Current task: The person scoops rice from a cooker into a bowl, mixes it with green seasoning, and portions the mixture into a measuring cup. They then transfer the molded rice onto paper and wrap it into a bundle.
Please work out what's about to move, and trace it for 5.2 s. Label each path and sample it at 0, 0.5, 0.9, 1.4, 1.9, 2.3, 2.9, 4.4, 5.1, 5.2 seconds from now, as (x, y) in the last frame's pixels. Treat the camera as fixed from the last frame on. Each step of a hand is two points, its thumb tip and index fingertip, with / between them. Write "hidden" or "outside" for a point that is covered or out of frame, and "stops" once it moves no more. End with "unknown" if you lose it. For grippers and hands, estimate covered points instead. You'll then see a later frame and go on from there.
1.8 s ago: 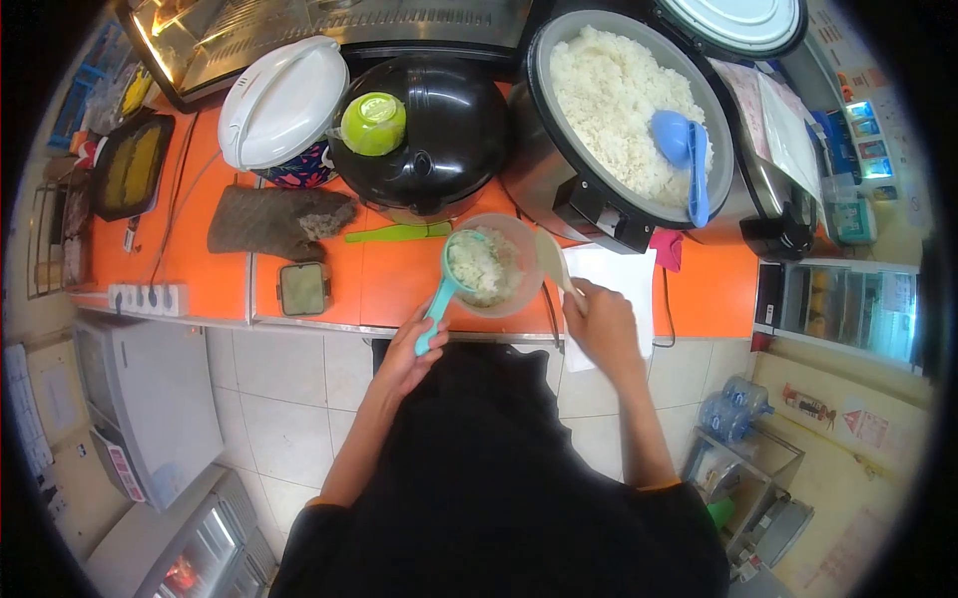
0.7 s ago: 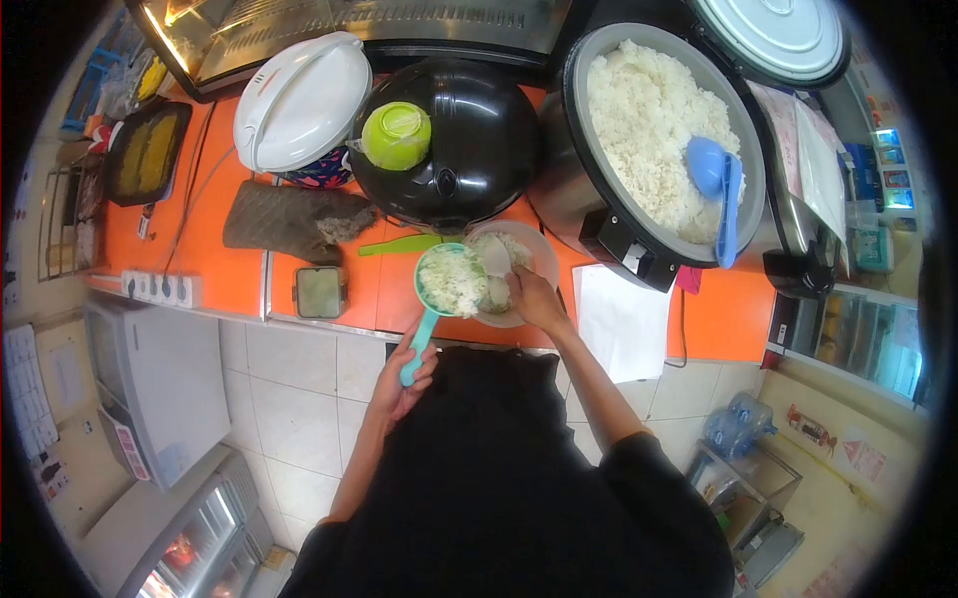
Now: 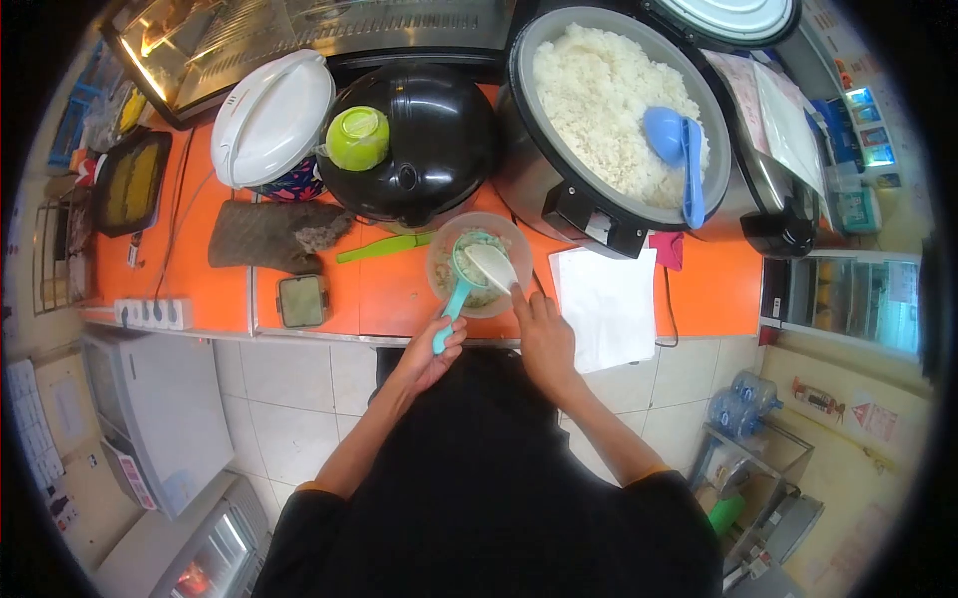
teal measuring cup: (474, 263) (480, 275) (466, 259) (449, 255) (483, 274) (607, 305) (596, 304) (474, 256) stops
white rice paddle: (493, 268) (502, 284) (497, 257) (507, 257) (488, 293) stops
molded mound of green seasoned rice: hidden hidden hidden hidden (482, 287) (625, 312) hidden (609, 303) (610, 314) (612, 320)
left hand: (449, 316)/(456, 293) (450, 328)/(457, 315) (448, 315)/(450, 294) (425, 324)/(428, 297) (460, 370)/(468, 344) (581, 389)/(573, 380) (603, 333)/(581, 273) (597, 329)/(594, 326) (568, 358)/(578, 348) (572, 349)/(575, 342)
right hand: (529, 321)/(521, 279) (531, 311)/(524, 290) (518, 289)/(511, 265) (523, 288)/(523, 272) (476, 338)/(448, 332) (604, 338)/(592, 337) (632, 321)/(633, 311) (630, 347)/(632, 331) (651, 345)/(645, 338) (650, 342)/(646, 336)

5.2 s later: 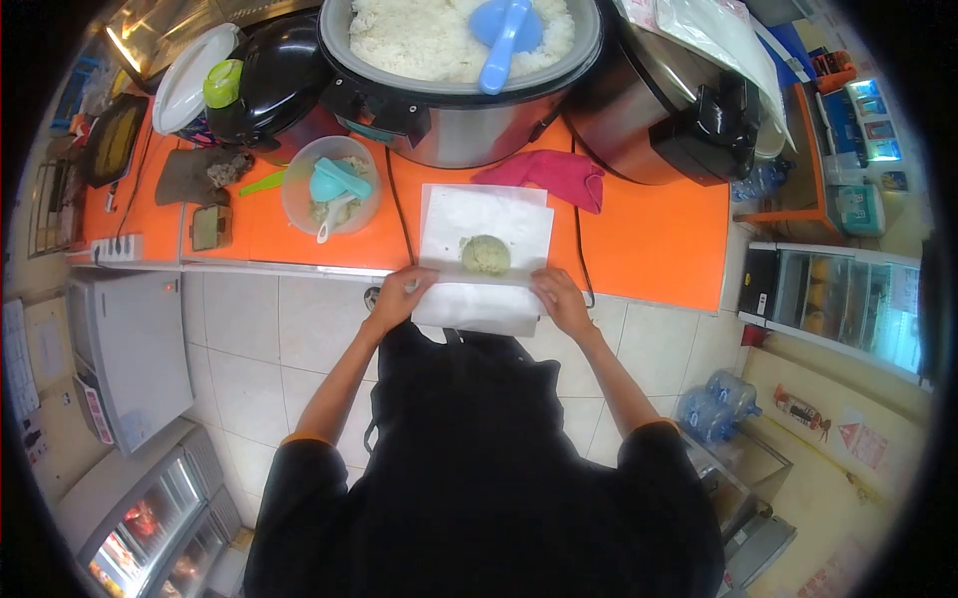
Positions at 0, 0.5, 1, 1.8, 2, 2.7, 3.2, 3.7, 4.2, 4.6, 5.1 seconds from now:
white wrapping paper sheet: (484, 248) (481, 248) (480, 257) (464, 281) (477, 272) (485, 255) (488, 251) (503, 270) (556, 316) (639, 259) (640, 264)
left hand: (431, 282)/(438, 276) (489, 296)/(489, 270) (484, 304)/(488, 262) (486, 288)/(491, 273) (462, 265)/(471, 252) (460, 258)/(463, 248) (463, 240)/(471, 229) (486, 288)/(494, 255) (553, 304)/(576, 290) (477, 285)/(468, 244) (429, 257)/(415, 237)
right hand: (537, 286)/(531, 279) (519, 195)/(527, 183) (505, 225)/(505, 210) (499, 280)/(487, 267) (516, 271)/(490, 261) (513, 255)/(513, 246) (511, 249)/(514, 234) (513, 278)/(522, 249) (575, 289)/(557, 279) (647, 252)/(657, 253) (523, 261)/(526, 234)

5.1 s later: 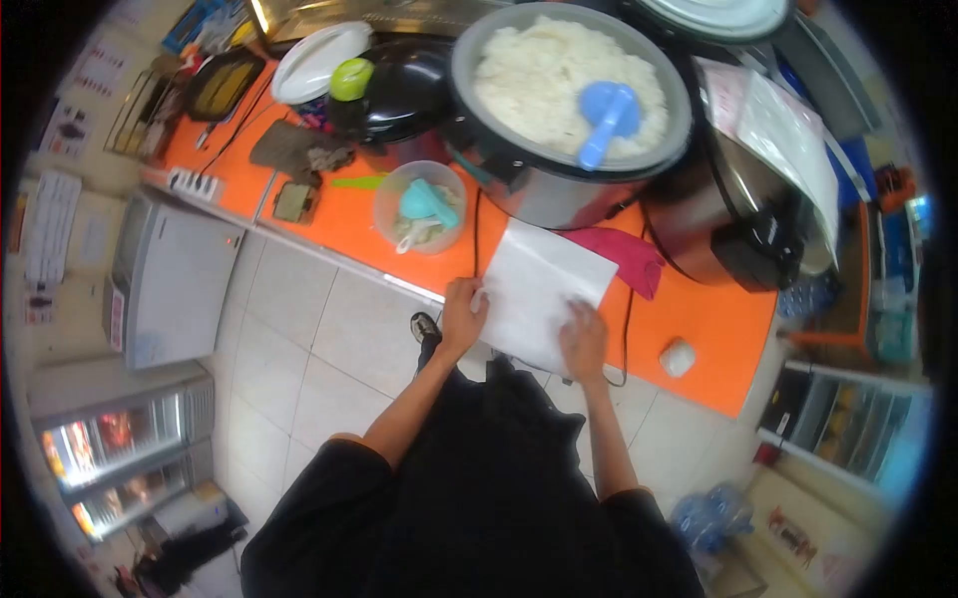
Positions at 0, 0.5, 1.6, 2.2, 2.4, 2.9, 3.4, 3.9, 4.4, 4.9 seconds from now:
teal measuring cup: (424, 202) (424, 202) (371, 203) (382, 188) (383, 188) (389, 194) (385, 197) (361, 207) (410, 223) (412, 217)
white rice paddle: (415, 233) (415, 233) (422, 213) (422, 218) (442, 197) (417, 223) (414, 225) (424, 226) (427, 193) (405, 206)
left hand: (489, 299)/(482, 278) (416, 283)/(416, 276) (347, 222)/(352, 229) (385, 209)/(380, 202) (385, 212)/(379, 206) (382, 218)/(380, 210) (382, 211)/(381, 210) (349, 227)/(353, 220) (347, 224)/(356, 202) (356, 215)/(363, 200)
right hand: (571, 327)/(581, 304) (496, 290)/(496, 268) (411, 226)/(433, 224) (419, 223)/(433, 221) (439, 206)/(451, 204) (432, 226)/(436, 217) (409, 230)/(423, 223) (425, 231)/(438, 220) (430, 212)/(449, 204) (415, 241)/(421, 213)

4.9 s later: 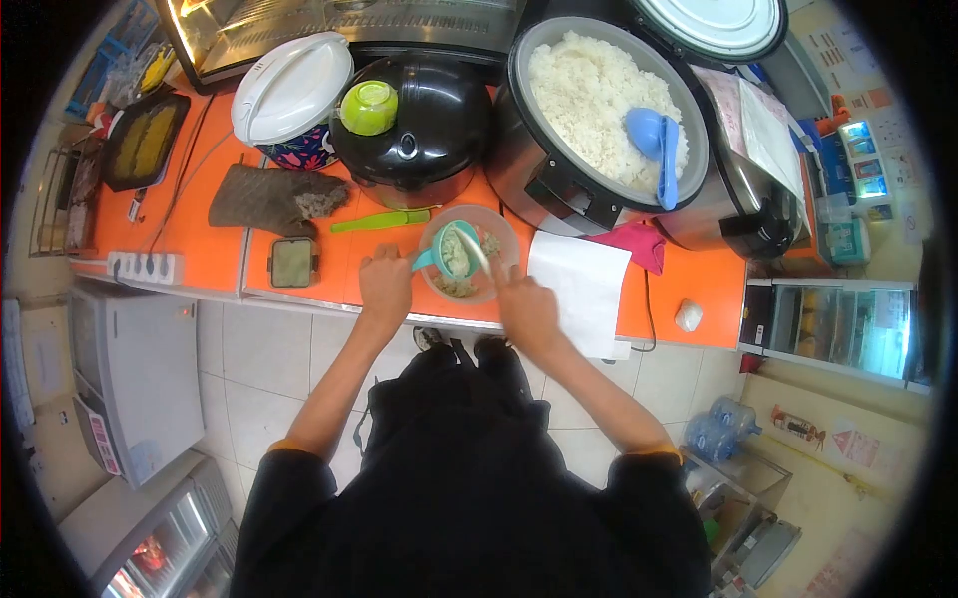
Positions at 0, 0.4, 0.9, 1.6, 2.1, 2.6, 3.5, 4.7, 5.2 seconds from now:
teal measuring cup: (452, 251) (418, 252) (388, 243) (392, 232) (392, 231) (389, 242) (453, 250) (390, 254) (382, 241)
white rice paddle: (474, 250) (488, 244) (448, 266) (464, 281) (446, 275) (466, 268) (473, 246) (458, 281) (419, 274)
translucent plastic mixing bowl: (469, 256) (469, 256) (469, 256) (456, 270) (451, 266) (442, 270) stops
left hand: (411, 268)/(414, 249) (384, 291)/(385, 266) (389, 294)/(394, 283) (426, 273)/(417, 263) (422, 268)/(416, 262) (405, 285)/(402, 274) (434, 303)/(443, 282) (381, 304)/(383, 289) (377, 292)/(377, 276)
right hand: (504, 286)/(502, 256) (494, 263)/(498, 254) (467, 280)/(464, 267) (486, 284)/(491, 284) (461, 273)/(469, 286) (495, 276)/(492, 280) (467, 292)/(474, 285) (474, 283)/(486, 288) (440, 279)/(448, 271)

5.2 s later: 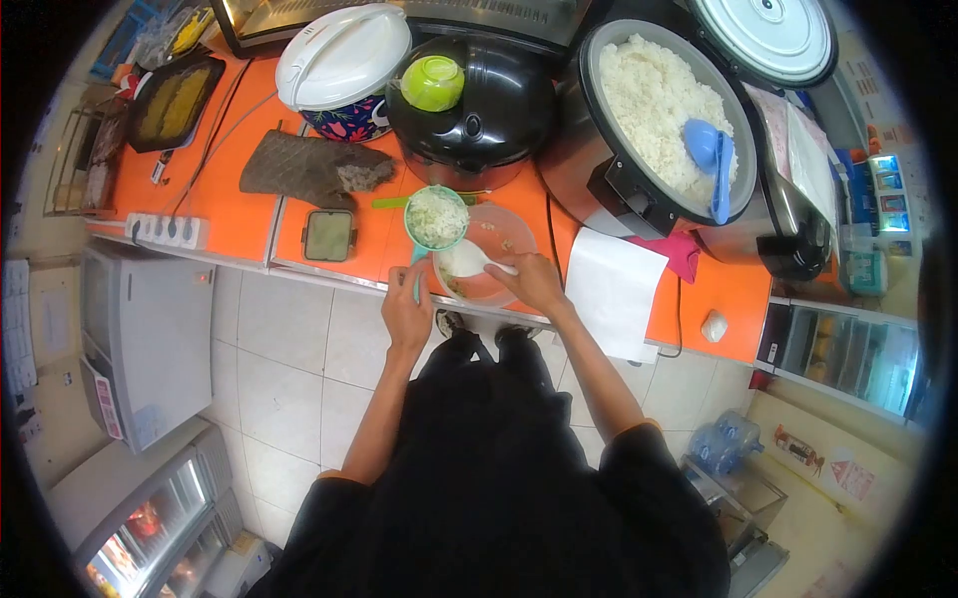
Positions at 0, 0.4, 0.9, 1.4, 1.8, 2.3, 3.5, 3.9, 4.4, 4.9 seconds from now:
teal measuring cup: (434, 221) (399, 233) (401, 242) (374, 244) (358, 252) (428, 245) (412, 239) (436, 241) (627, 312) (594, 291)
white rice paddle: (467, 259) (458, 257) (487, 248) (434, 259) (435, 258) (448, 235) (488, 250) (469, 253) (448, 256) (448, 256)
translucent plastic mixing bowl: (486, 256) (486, 256) (486, 256) (442, 256) (433, 256) (441, 252) stops
molded mound of green seasoned rice: hidden hidden hidden hidden hidden hidden (414, 236) (440, 237) (644, 307) (628, 299)
left hand: (423, 274)/(425, 257) (387, 283)/(377, 266) (386, 294)/(370, 270) (367, 297)/(354, 279) (351, 307)/(337, 287) (402, 298)/(394, 274) (384, 286)/(378, 273) (412, 298)/(402, 282) (592, 359)/(584, 344) unknown
right hand: (489, 266)/(496, 258) (486, 263)/(491, 255) (500, 261)/(513, 255) (452, 257)/(456, 247) (454, 259)/(455, 244) (480, 279)/(471, 249) (508, 290)/(504, 268) (463, 293)/(464, 270) (619, 322)/(607, 330) (629, 315)/(631, 305)

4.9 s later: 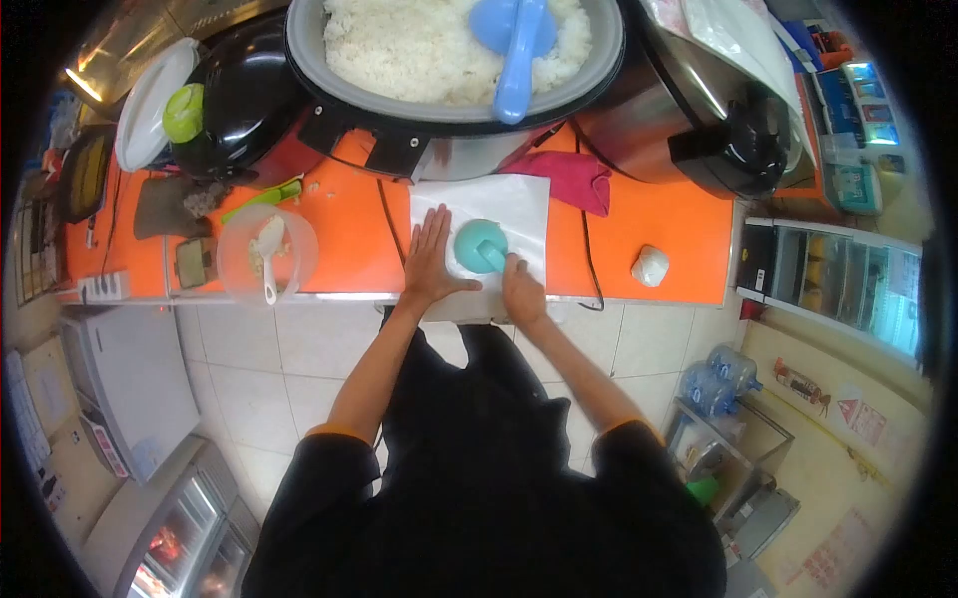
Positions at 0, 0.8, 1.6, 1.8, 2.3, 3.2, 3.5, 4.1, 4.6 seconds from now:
teal measuring cup: (481, 247) (377, 257) (259, 233) stops
right hand: (514, 271)/(515, 258) (387, 275)/(385, 242) (511, 322)/(508, 304) (510, 320)/(508, 301) (492, 300)/(497, 294) (493, 293)/(501, 282) (514, 285)/(517, 277) (529, 278)/(530, 268) (528, 294)/(530, 293)

